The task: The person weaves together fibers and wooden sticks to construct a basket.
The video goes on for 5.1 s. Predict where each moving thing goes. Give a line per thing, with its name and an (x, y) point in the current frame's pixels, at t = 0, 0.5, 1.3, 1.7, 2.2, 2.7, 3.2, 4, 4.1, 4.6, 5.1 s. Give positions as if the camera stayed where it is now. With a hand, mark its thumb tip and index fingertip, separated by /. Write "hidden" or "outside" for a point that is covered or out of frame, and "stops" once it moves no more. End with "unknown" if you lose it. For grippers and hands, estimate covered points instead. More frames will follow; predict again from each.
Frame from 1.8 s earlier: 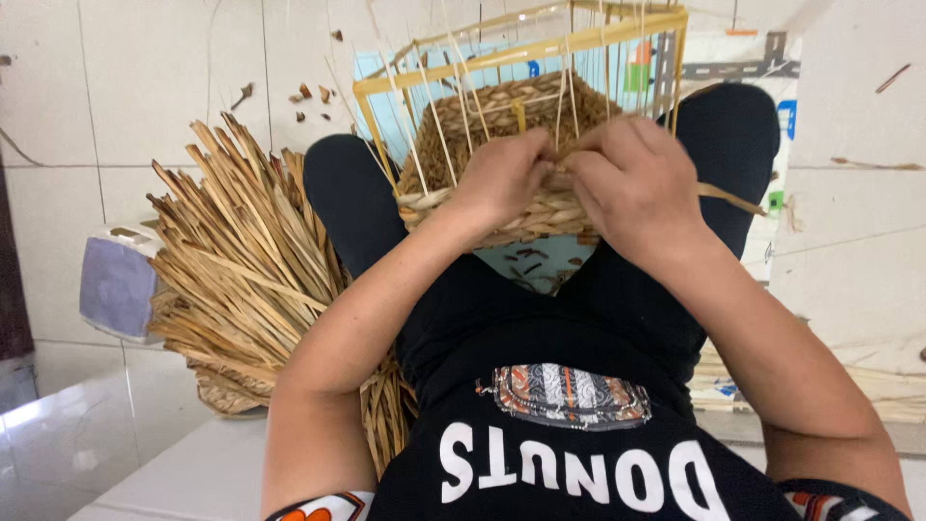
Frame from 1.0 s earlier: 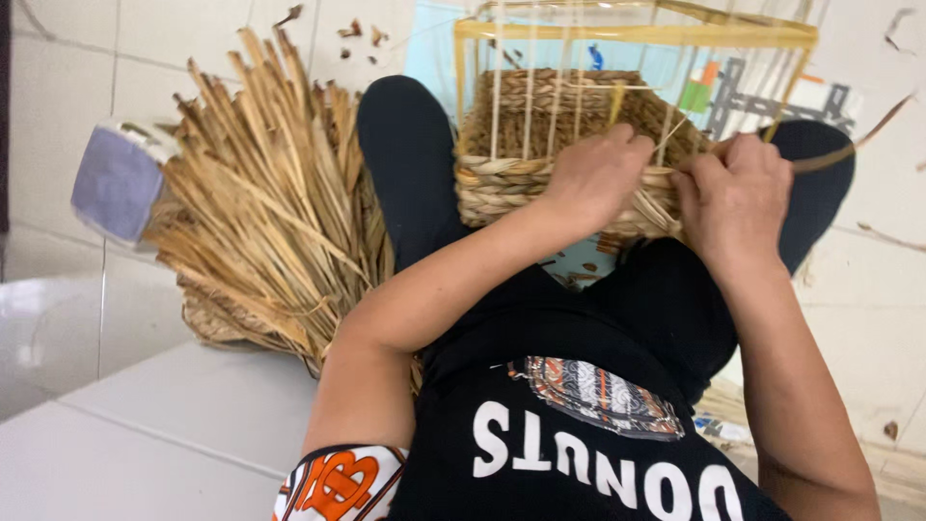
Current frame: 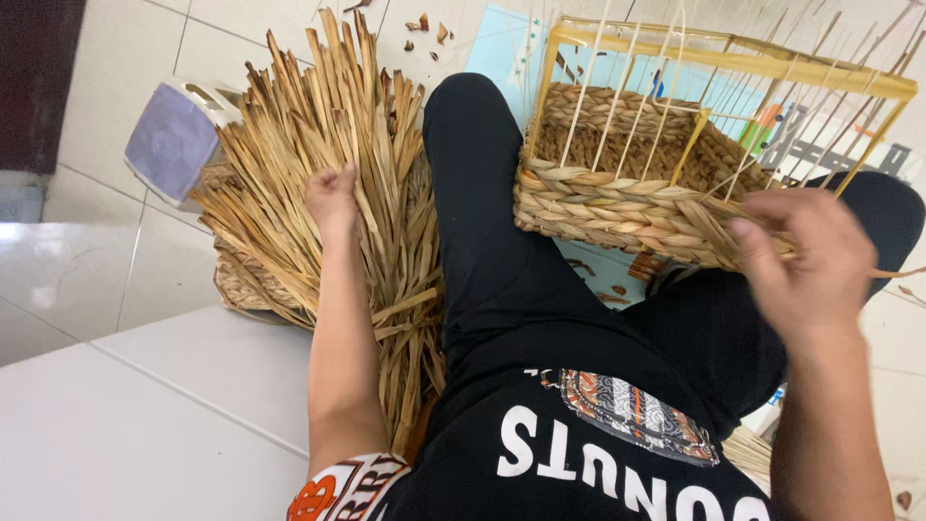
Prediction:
woven basket with stick frame: (680, 152) (669, 147) (668, 143) (671, 143) (668, 141) (662, 150) (663, 145) (664, 143) (672, 139) (663, 149) (661, 143)
dried fiber strand: (349, 152) (634, 214) (886, 306) (893, 290) (895, 264) (756, 292) (752, 323) (813, 265) (821, 257) (865, 215) (893, 182)
left hand: (352, 160)/(344, 165) (520, 146)/(521, 141) (695, 204)/(698, 192) (667, 219)/(663, 215) (687, 198)/(703, 186) (690, 198)/(682, 201) (699, 197)/(698, 190) (707, 191)/(710, 187) (719, 216)/(739, 206) (725, 226)/(710, 223) (725, 203)/(719, 210)
right hand: (735, 215)/(753, 211) (670, 249)/(668, 250) (743, 220)/(750, 208) (685, 215)/(699, 199) (699, 257)/(724, 247) (709, 201)/(713, 159) outside (729, 277)/(754, 257) (769, 244)/(783, 234) (740, 216)/(730, 189) (807, 244)/(802, 211)

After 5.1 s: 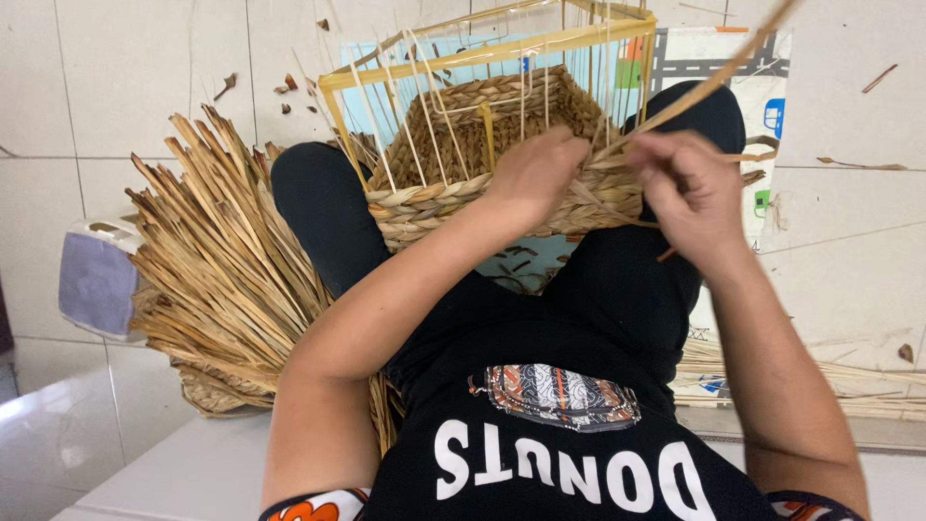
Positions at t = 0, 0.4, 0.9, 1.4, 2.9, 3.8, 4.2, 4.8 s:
dried fiber strand: (702, 90) (783, 157) (652, 160) (686, 107) hidden hidden hidden hidden
dried fiber strand: hidden hidden hidden hidden hidden (321, 175) (565, 184) (788, 197)
left hand: (578, 160)/(577, 167) (575, 161)/(564, 171) (603, 161)/(598, 162) (598, 163)/(598, 152) (259, 171)/(251, 156) (385, 205)/(379, 199) (324, 178)/(324, 168) (622, 173)/(616, 174)
right hand: (642, 177)/(625, 150) (623, 195)/(626, 183) (666, 125)/(675, 125) (625, 145)/(617, 137) (757, 196)/(770, 209) (490, 271)/(483, 244) (700, 194)/(694, 199) (647, 190)/(648, 150)

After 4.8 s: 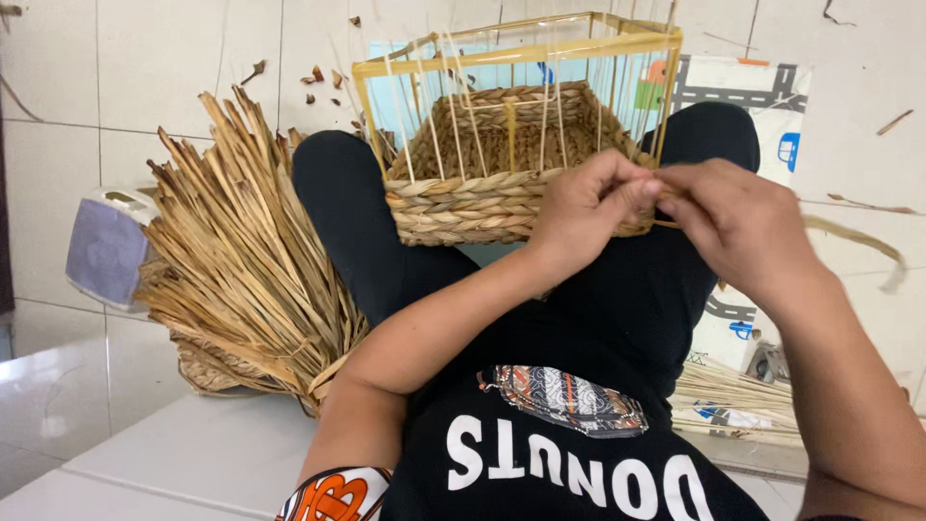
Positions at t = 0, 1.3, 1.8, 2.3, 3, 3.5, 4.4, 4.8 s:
dried fiber strand: (810, 221) (747, 182) (819, 218) (728, 103) (712, 124) (725, 78) (757, 167) (822, 190)
left hand: (647, 187)/(641, 187) (638, 170)/(641, 159) (651, 185)/(647, 180) (651, 174)/(637, 180) (651, 178)/(646, 178) (646, 172)/(647, 181) (654, 186)/(660, 175) (683, 171)/(695, 166)
right hand: (671, 205)/(676, 167) (669, 209)/(678, 201) (680, 159)/(703, 162) (663, 212)/(683, 195) (688, 155)/(684, 153) (683, 131)/(671, 119) (856, 144)/(842, 135) outside/(894, 189)

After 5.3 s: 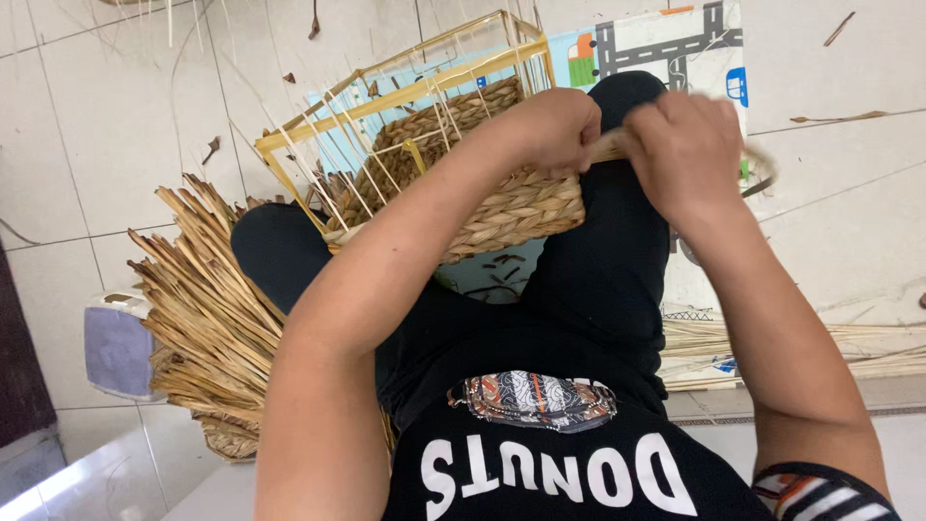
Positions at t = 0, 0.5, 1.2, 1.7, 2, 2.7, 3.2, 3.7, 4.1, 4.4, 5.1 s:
woven basket with stick frame: (434, 152) (386, 158) (506, 145) (537, 160) (509, 157) (505, 153) (504, 147) (514, 151) (512, 159) (520, 159) (522, 155)
dried fiber strand: (615, 145) (563, 106) (485, 73) (500, 96) (510, 120) (533, 130) (540, 136) (569, 137) (582, 152) (582, 152) (611, 154)
left hand: (576, 165)/(577, 156) (539, 136)/(531, 140) (367, 211)/(360, 201) (381, 207)/(377, 197) (387, 202)/(382, 199) (391, 211)/(401, 200) (389, 192)/(385, 177) (411, 212)/(413, 202) (408, 210)/(407, 201) (405, 206)/(401, 204) (421, 195)/(417, 194)
right hand: (616, 139)/(633, 135) (551, 201)/(548, 174) (651, 99)/(680, 90) (670, 138)/(695, 135) (533, 170)/(535, 163) (414, 192)/(411, 187) (407, 201)/(428, 195) (437, 183)/(434, 173) (411, 194)/(414, 195) (435, 188)/(430, 205) (449, 207)/(457, 201)

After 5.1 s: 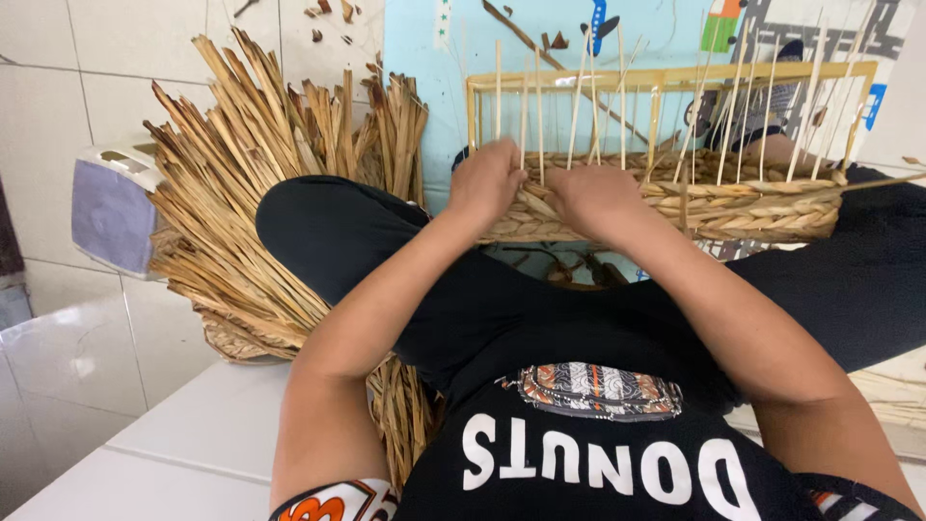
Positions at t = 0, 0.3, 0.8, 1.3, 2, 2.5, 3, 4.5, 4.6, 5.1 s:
woven basket with stick frame: (658, 159) (650, 157) (656, 159) (649, 159) (648, 156) (649, 163) (652, 157) (633, 161) (636, 160) (627, 172)
left hand: (522, 171)/(516, 168) (526, 174)/(531, 174) (535, 183)/(532, 183) (542, 178)/(541, 175) (541, 178)/(543, 175) (558, 192)/(555, 182) (564, 177)/(554, 178) (550, 182)/(545, 179) (550, 171)/(542, 176) (537, 162)/(533, 155)
right hand: (554, 195)/(564, 189) (570, 212)/(579, 194) (554, 177)/(555, 174) (574, 183)/(559, 184) (629, 185)/(649, 157) (595, 168)/(593, 160) (636, 229)/(640, 225) (587, 182)/(588, 169) (586, 192)/(590, 187) unknown

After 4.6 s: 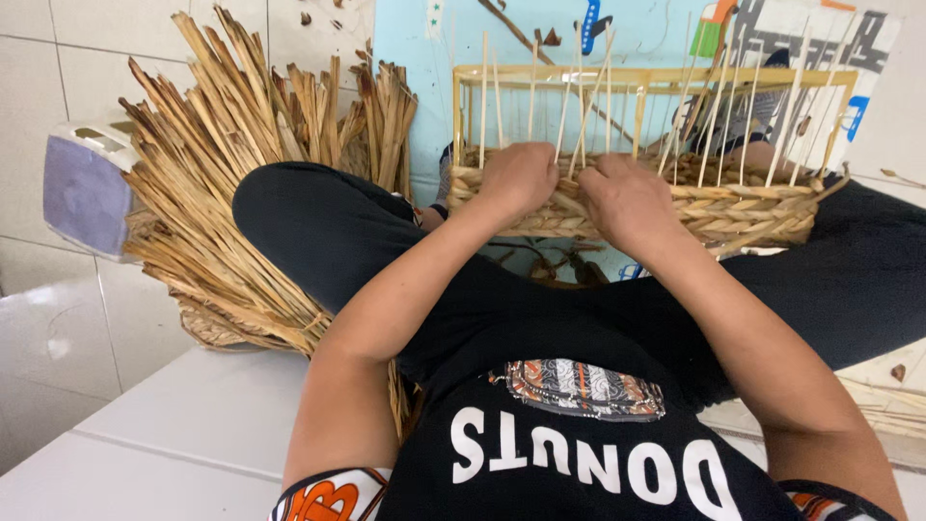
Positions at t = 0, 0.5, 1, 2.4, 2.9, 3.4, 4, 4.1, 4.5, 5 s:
woven basket with stick frame: (639, 159) (630, 170) (623, 136) (642, 163) (642, 163) (650, 161) (649, 164) (656, 162) (658, 165) (646, 169)
dried fiber strand: hidden hidden hidden (576, 114) (729, 117) (741, 193) (731, 201) (737, 192) (765, 172) (682, 95)
left hand: (552, 167)/(544, 171) (539, 157)/(536, 149) (210, 184)/(209, 186) (448, 91)/(458, 83) (539, 133)/(534, 143) (552, 177)/(553, 163) (547, 177)/(538, 169) (553, 176)/(555, 137) (566, 189)/(565, 184) (558, 180)/(552, 174)

